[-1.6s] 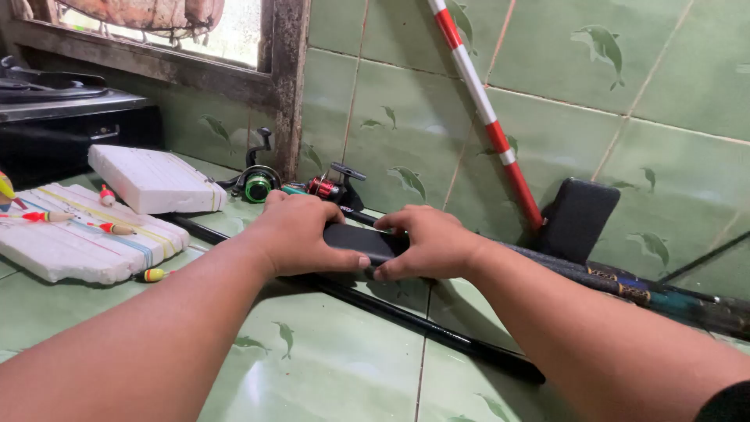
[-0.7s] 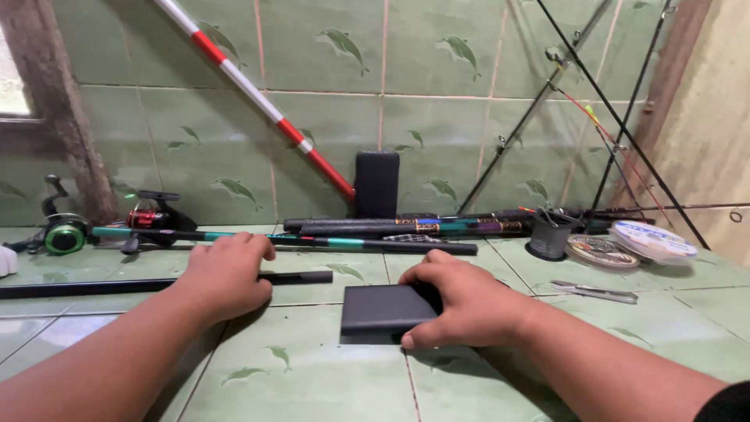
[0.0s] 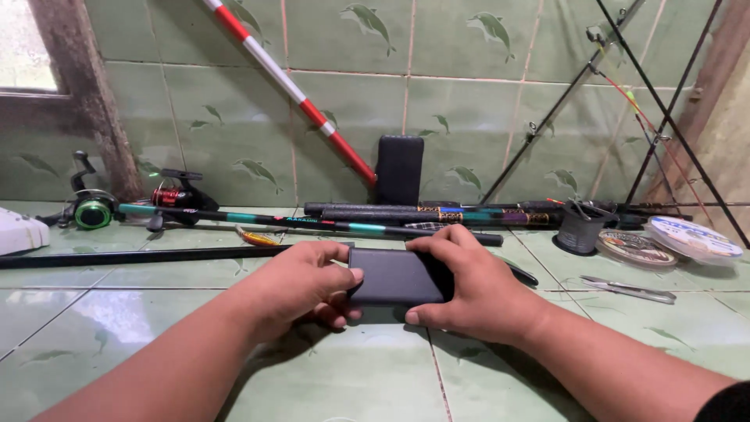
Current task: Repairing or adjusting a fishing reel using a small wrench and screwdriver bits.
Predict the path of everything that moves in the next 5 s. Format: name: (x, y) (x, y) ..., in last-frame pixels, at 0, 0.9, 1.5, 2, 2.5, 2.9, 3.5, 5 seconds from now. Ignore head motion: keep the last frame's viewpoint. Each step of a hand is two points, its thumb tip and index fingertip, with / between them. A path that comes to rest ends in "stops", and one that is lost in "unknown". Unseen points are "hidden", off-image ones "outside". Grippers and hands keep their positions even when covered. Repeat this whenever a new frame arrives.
dark grey screwdriver case sleeve: (398, 277) (387, 267) (383, 280) (388, 296) (394, 293) (391, 289) (408, 274) (438, 284)
black tray of screwdriver bits: hidden hidden hidden (334, 301) (339, 300) (336, 297) (344, 288) (351, 289)
left hand: (361, 278)/(367, 269) (351, 277)/(352, 265) (337, 276)/(339, 275) (337, 297)/(341, 290) (341, 297)/(343, 289) (335, 295)/(337, 288) (329, 292)/(329, 282) (314, 289)/(321, 292)
right hand: (412, 320)/(411, 247) (428, 267)/(433, 255) (433, 277)/(424, 254) (399, 329)/(394, 259) (413, 324)/(402, 255) (424, 300)/(409, 254) (447, 267)/(424, 238) (475, 276)/(455, 265)

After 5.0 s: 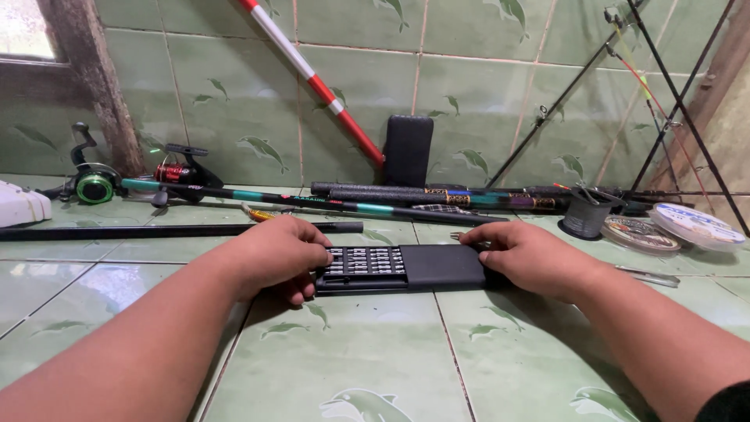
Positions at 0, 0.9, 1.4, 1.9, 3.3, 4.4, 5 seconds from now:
dark grey screwdriver case sleeve: (445, 266) (436, 279) (441, 276) (442, 275) (440, 281) (438, 273) (443, 265)
black tray of screwdriver bits: (361, 267) (374, 276) (378, 275) (380, 275) (384, 278) (383, 274) (379, 268)
left hand: (325, 265)/(332, 269) (375, 290)/(372, 256) (376, 290)/(373, 256) (374, 287)/(374, 252) (364, 275)/(351, 278) (369, 273)/(355, 274) (370, 307)/(370, 239)
right hand: (483, 258)/(462, 248) (406, 299)/(400, 258) (412, 296)/(406, 257) (418, 298)/(409, 258) (414, 302)/(400, 269) (416, 304)/(412, 262) (412, 304)/(412, 233)

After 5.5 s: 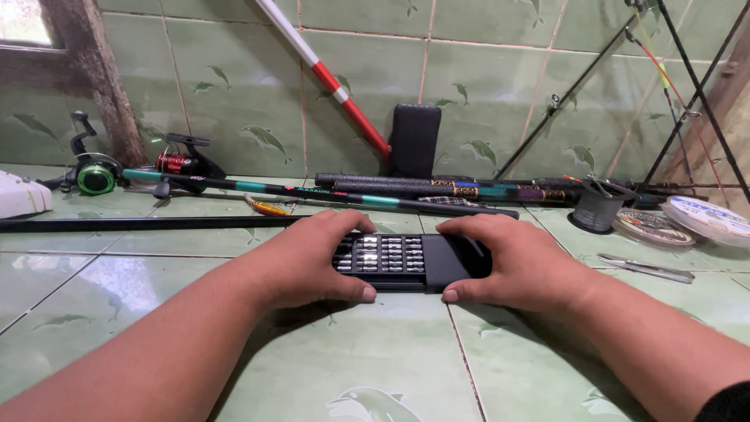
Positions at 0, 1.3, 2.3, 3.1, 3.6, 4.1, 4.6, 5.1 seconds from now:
dark grey screwdriver case sleeve: (461, 261) (417, 269) (405, 265) (399, 271) (404, 262) (404, 264) (379, 257) (386, 254)
left hand: (370, 300)/(373, 229) (411, 303)/(411, 203) (401, 258)/(397, 213) (369, 257)/(386, 239) (341, 259)/(374, 232) (339, 260)/(371, 234) (335, 245)/(363, 234) (342, 244)/(360, 230)
right hand: (446, 295)/(442, 226) (414, 299)/(396, 232) (445, 278)/(434, 257) (439, 273)/(422, 248) (452, 263)/(433, 236) (442, 271)/(426, 242) (374, 295)/(369, 224) (378, 287)/(379, 224)

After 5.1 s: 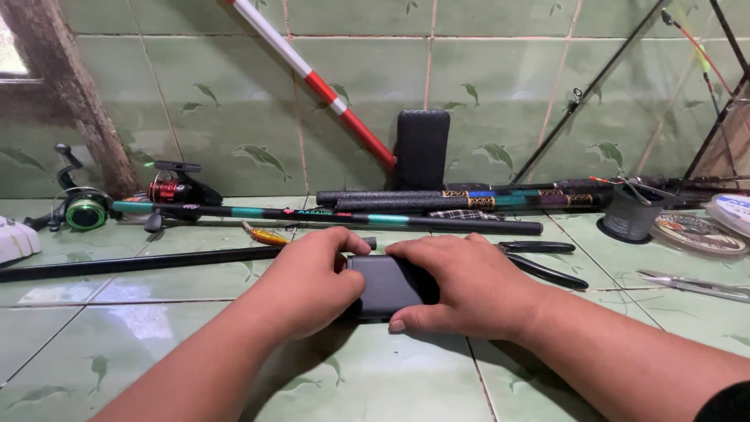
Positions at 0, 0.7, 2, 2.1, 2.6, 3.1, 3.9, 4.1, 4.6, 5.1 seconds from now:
dark grey screwdriver case sleeve: (398, 286) (423, 276) (441, 268) (442, 268) (441, 276) (439, 260) (438, 263) (439, 265) (433, 267) (418, 272)
black tray of screwdriver bits: hidden (354, 275) (348, 268) (348, 269) (346, 267) (343, 259) (345, 263) (349, 266) (358, 270) (361, 273)
left hand: (348, 278)/(368, 257) (329, 270)/(339, 254) (294, 269)/(319, 250) (293, 270)/(318, 250) (291, 268)/(314, 246) (287, 260)/(311, 239) (289, 265)/(317, 244) (294, 268)/(323, 244) (325, 267)/(340, 234) (345, 266)/(360, 232)
right hand: (391, 326)/(389, 250) (419, 310)/(419, 242) (436, 298)/(432, 234) (438, 296)/(432, 233) (436, 312)/(428, 243) (434, 302)/(430, 226) (433, 302)/(425, 225) (432, 303)/(425, 228) (427, 305)/(417, 230) (409, 311)/(397, 235)

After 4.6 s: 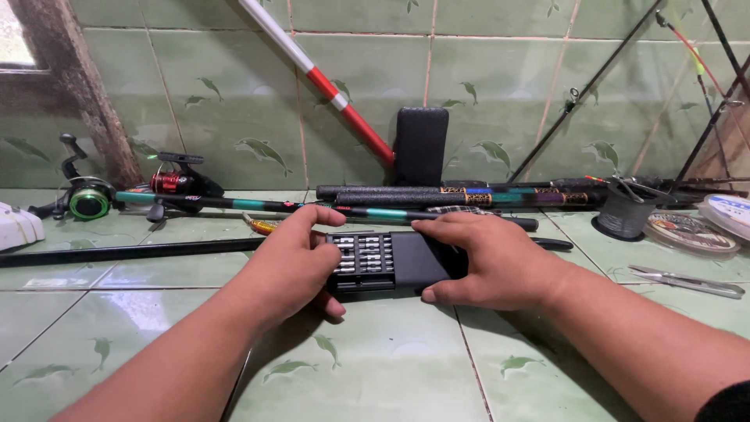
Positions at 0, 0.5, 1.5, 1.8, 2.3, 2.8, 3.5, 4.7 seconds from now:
dark grey screwdriver case sleeve: (432, 259) (417, 264) (440, 248) (443, 270) (424, 280) (396, 260) stops
left hand: (326, 257)/(340, 225) (346, 256)/(361, 224) (391, 254)/(386, 212) (383, 280)/(380, 252) (383, 258)/(379, 245) (448, 238)/(437, 210) (446, 234)/(433, 212) (445, 234)/(431, 213)
right hand: (426, 296)/(416, 223) (409, 302)/(397, 227) (414, 229)/(415, 229) (400, 251)/(414, 259) (464, 220)/(469, 216) (465, 217)/(490, 209) (474, 209)/(472, 210) (504, 214)/(509, 215)

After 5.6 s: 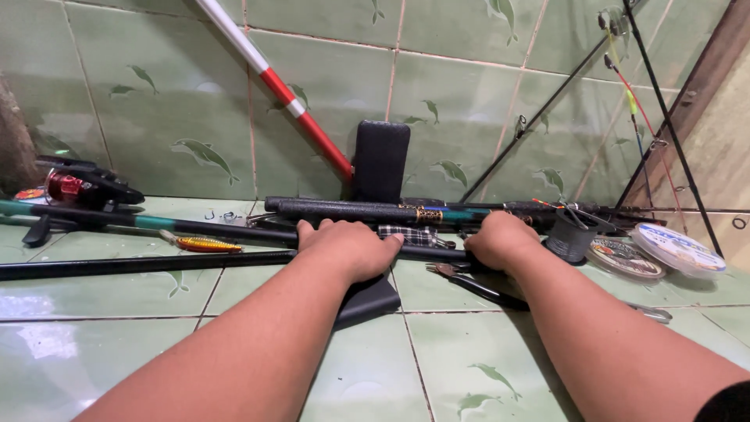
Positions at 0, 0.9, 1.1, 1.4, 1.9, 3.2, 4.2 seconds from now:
dark grey screwdriver case sleeve: (362, 301) (362, 301) (362, 301) (362, 301) (362, 301) (362, 301) (358, 335)
slim dark screwdriver handle: hidden (477, 231) (463, 222) (437, 211) (425, 199) (430, 200) (421, 208)
left hand: (396, 230)/(363, 243) (386, 237)/(365, 246) (391, 227)/(379, 225) (409, 223)/(409, 212) (397, 210)/(398, 217) (407, 216)/(406, 237) (353, 316)/(329, 270)
right hand: (468, 239)/(488, 243) (510, 222)/(515, 225) (495, 218)/(499, 222) (468, 205)/(467, 222) (443, 200)/(444, 204) (418, 197)/(421, 208) (420, 212)/(417, 225)

